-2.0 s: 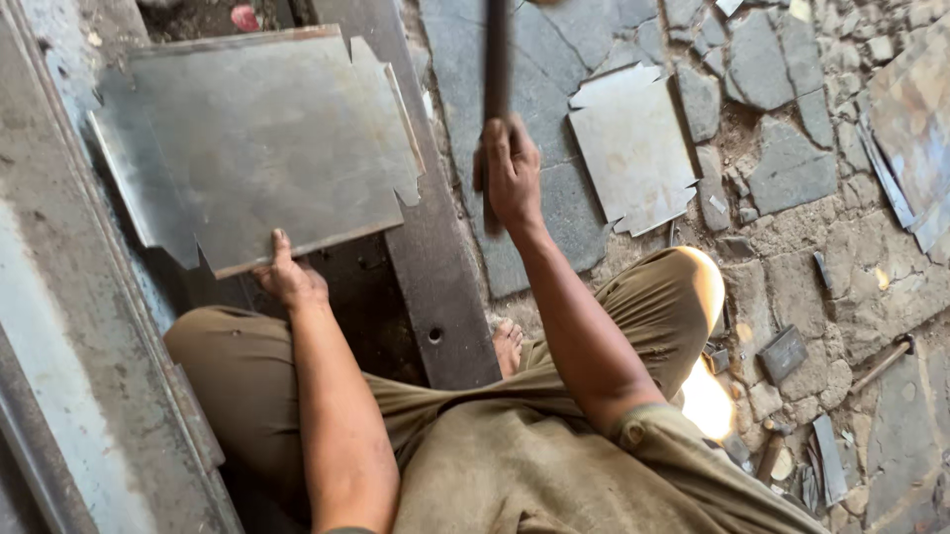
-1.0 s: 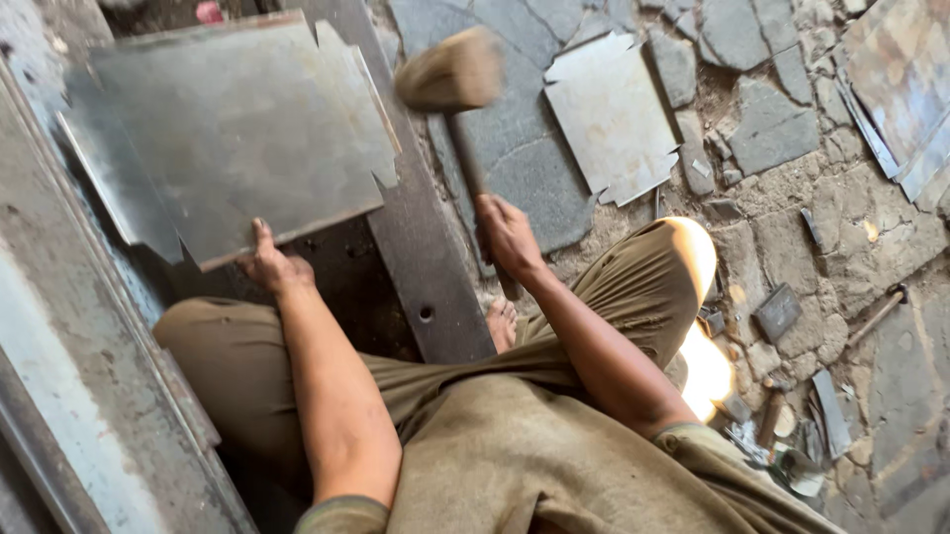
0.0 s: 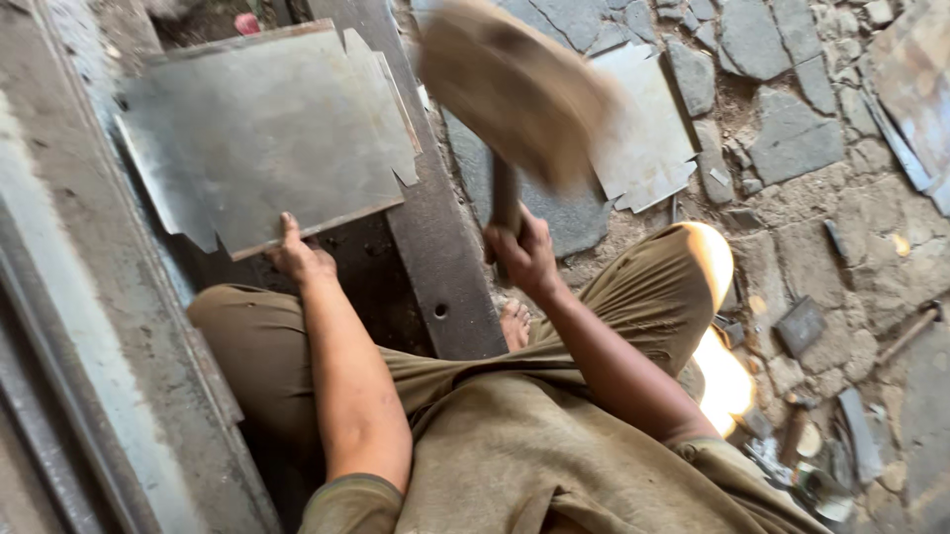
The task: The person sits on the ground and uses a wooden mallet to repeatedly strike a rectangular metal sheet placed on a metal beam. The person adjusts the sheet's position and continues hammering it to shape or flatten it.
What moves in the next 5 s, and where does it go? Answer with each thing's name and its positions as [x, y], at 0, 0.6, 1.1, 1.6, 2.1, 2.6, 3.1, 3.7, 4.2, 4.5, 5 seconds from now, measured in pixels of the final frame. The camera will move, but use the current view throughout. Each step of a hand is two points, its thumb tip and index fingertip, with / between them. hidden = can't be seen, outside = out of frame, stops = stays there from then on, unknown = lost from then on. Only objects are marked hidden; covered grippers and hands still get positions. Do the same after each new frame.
wooden mallet: [514, 119] [809, 108] [679, 127] [662, 118] [491, 48] [502, 0] [502, 58] [705, 123] [688, 177] [667, 162] [630, 166]
notched metal sheet: [267, 136] [388, 71] [408, 173] [408, 184] [312, 195] [301, 192] [295, 188] [286, 181] stops
left hand: [273, 195]/[259, 203] [298, 60]/[292, 43] [472, 189]/[446, 133] [371, 164]/[297, 136] [248, 199]/[172, 203] [238, 191]/[156, 201] [229, 199]/[140, 211] [227, 193]/[153, 204] [224, 189]/[147, 201] [223, 189]/[143, 202] [225, 187]/[138, 199]
right hand: [484, 224]/[482, 229] [649, 237]/[654, 224] [607, 243]/[608, 239] [596, 241]/[598, 236] [500, 181]/[507, 175] [514, 116]/[491, 142] [508, 180]/[492, 199] [574, 208]/[538, 210] [561, 239]/[531, 244] [541, 257]/[517, 267] [532, 225]/[509, 242]

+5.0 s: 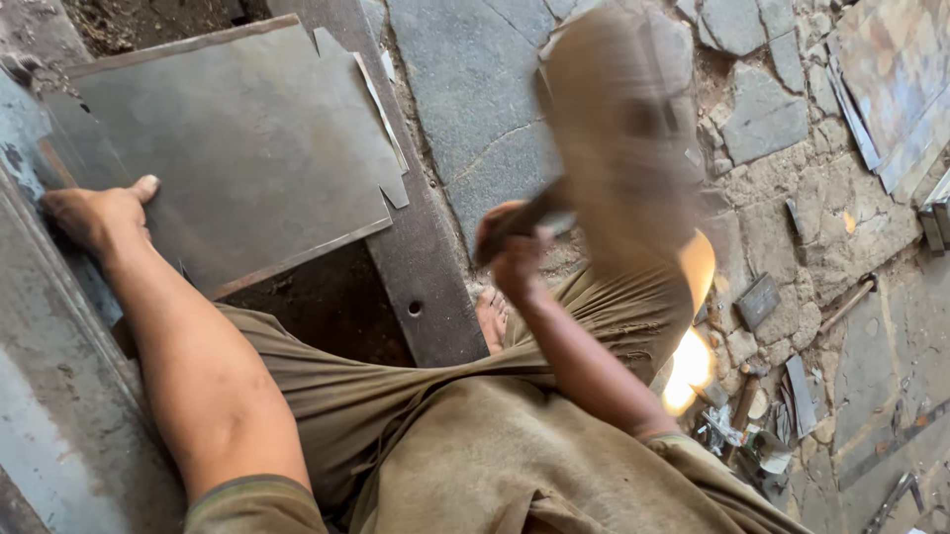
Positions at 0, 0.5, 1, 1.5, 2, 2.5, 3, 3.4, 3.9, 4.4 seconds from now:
wooden mallet: [612, 156] [409, 91] [409, 6] [475, 12] [399, 82] [409, 115] [746, 115] [796, 167] [801, 156] [813, 113]
notched metal sheet: [227, 153] [228, 154] [230, 157] [234, 157] [230, 152] [219, 148] [405, 118] outside stops
notched metal sheet: [606, 105] [606, 105] [606, 105] [606, 105] [606, 105] [606, 105] [606, 105] [606, 105] [610, 113] [507, 140]
left hand: [156, 171]/[47, 185] [155, 171]/[31, 188] [158, 177]/[45, 192] [156, 176]/[51, 196] [154, 178]/[61, 201] [141, 171]/[29, 202] [362, 159]/[351, 132] [517, 123]/[503, 137] [553, 147]/[527, 128] [444, 168]/[434, 129]
right hand: [508, 218]/[483, 233] [465, 176]/[456, 202] [444, 152]/[438, 172] [454, 107]/[445, 130] [450, 189]/[448, 211] [455, 203]/[457, 230] [745, 159]/[688, 188] [791, 229]/[738, 246] [788, 244]/[744, 258] [788, 186]/[729, 212]

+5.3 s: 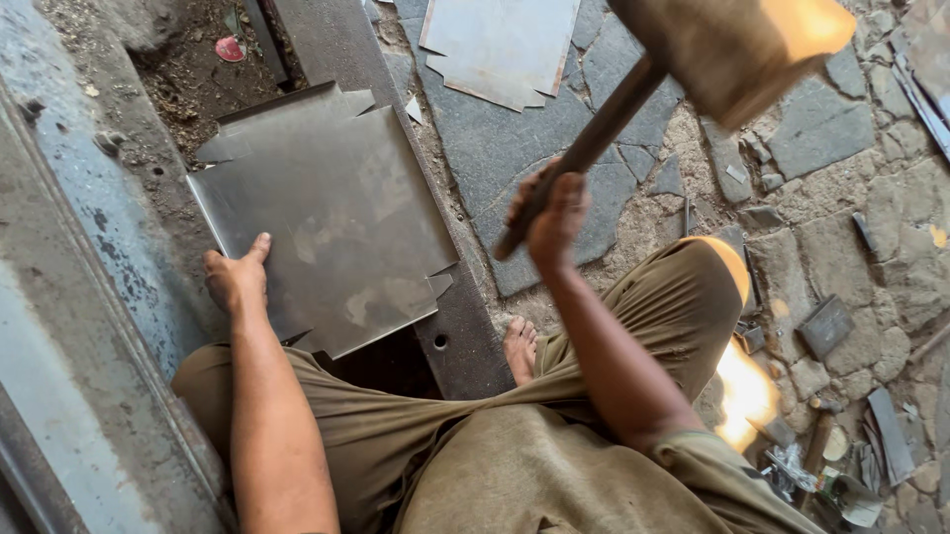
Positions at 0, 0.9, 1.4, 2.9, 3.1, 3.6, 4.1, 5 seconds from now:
wooden mallet: [690, 52] [682, 119] [468, 172] [543, 185] [480, 111] [556, 122] [421, 93] [489, 119]
notched metal sheet: [324, 220] [310, 210] [302, 198] [298, 202] [301, 204] [311, 208] [316, 210] [306, 200]
left hand: [269, 233]/[227, 253] [256, 223]/[220, 238] [243, 221]/[204, 238] [250, 212]/[207, 230] [257, 216]/[216, 231] [269, 217]/[227, 233] [270, 219]/[228, 237] [258, 209]/[213, 235]
right hand: [566, 180]/[541, 175] [563, 215]/[540, 219] [507, 260]/[510, 260] [510, 256]/[502, 263] [505, 236]/[499, 253] [502, 208]/[493, 212] [474, 176]/[476, 190] [499, 213]/[497, 227]

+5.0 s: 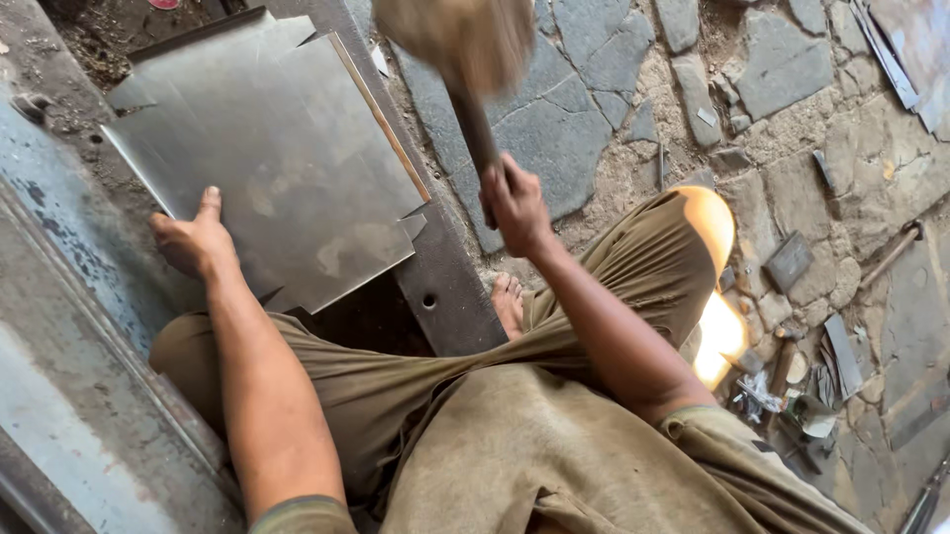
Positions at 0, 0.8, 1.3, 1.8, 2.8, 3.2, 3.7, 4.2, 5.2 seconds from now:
wooden mallet: [460, 59] [423, 146] [473, 148] [429, 133] [408, 147] [411, 121] [422, 151] [481, 105] [746, 10]
notched metal sheet: [267, 160] [250, 152] [242, 153] [244, 149] [306, 94] [298, 90] [303, 86] [227, 145] [243, 150]
left hand: [214, 176]/[166, 208] [191, 172]/[142, 212] [186, 165]/[121, 216] [192, 153]/[126, 211] [324, 142]/[247, 141] [322, 144]/[236, 150] [326, 143]/[264, 132] [299, 203]/[268, 215] [324, 221]/[298, 228]
right hand: [478, 162]/[475, 179] [490, 219]/[496, 234] [501, 220]/[499, 234] [484, 217]/[487, 234] [466, 207]/[474, 223] [463, 206]/[467, 225] [469, 219]/[479, 237] [489, 195]/[476, 211] [601, 121]/[564, 119]

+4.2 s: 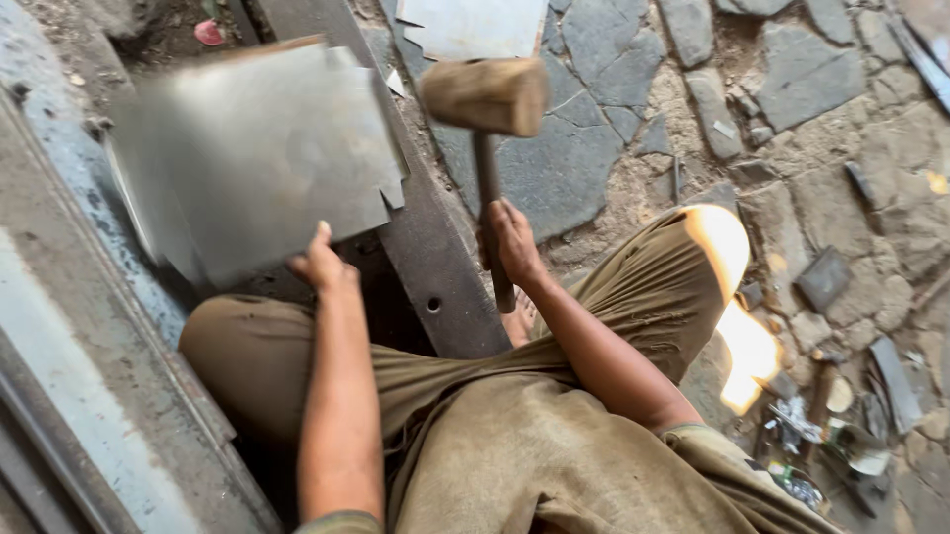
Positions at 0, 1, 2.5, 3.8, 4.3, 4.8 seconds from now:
wooden mallet: [482, 119] [727, 15] [400, 93] [420, 52] [507, 103] [423, 150]
left hand: [317, 213]/[290, 224] [340, 230]/[318, 237] [322, 218]/[298, 225] [326, 223]/[306, 231] [321, 221]/[304, 232] [317, 214]/[298, 224]
right hand: [491, 204]/[480, 220] [592, 128]/[558, 128] [452, 165]/[451, 187] [465, 174]/[458, 193] [494, 196]/[485, 199] [475, 229]/[486, 245]

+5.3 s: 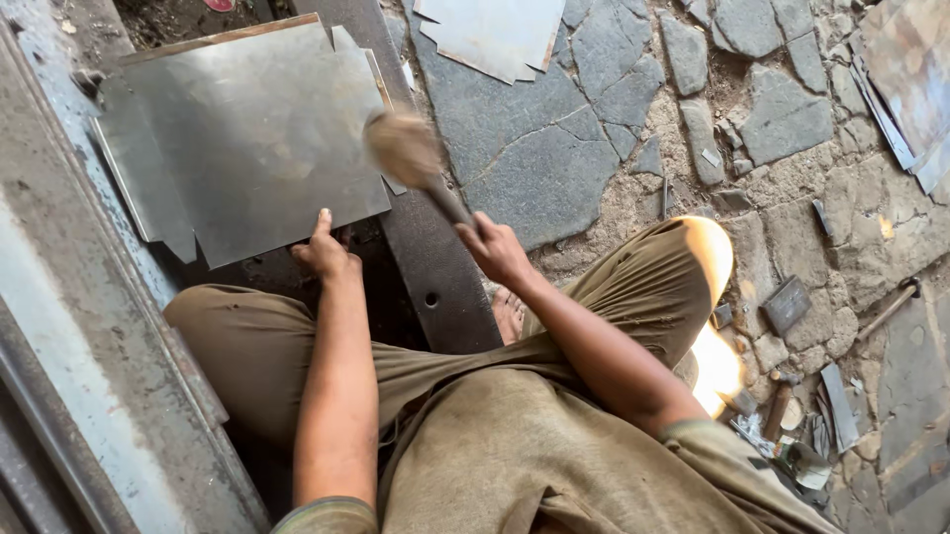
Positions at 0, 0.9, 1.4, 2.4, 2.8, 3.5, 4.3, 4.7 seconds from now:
wooden mallet: [414, 160] [687, 219] [790, 120] [630, 63] [642, 64] [705, 30] [441, 75] [484, 84]
notched metal sheet: [248, 141] [267, 120] [438, 156] [335, 181] [389, 190] [303, 184] [309, 176] [300, 166]
left hand: [320, 200]/[301, 210] [321, 177]/[266, 184] [409, 79]/[413, 49] [367, 157]/[362, 162] [479, 167]/[470, 155] [253, 186]/[220, 196] [255, 180]/[219, 187] [247, 171]/[207, 174]
right hand: [456, 225]/[467, 235] [525, 231]/[533, 229] [670, 199]/[658, 207] [577, 190]/[580, 189] [583, 187]/[583, 187] [603, 158]/[589, 148] [495, 181]/[484, 207] [513, 206]/[500, 219]

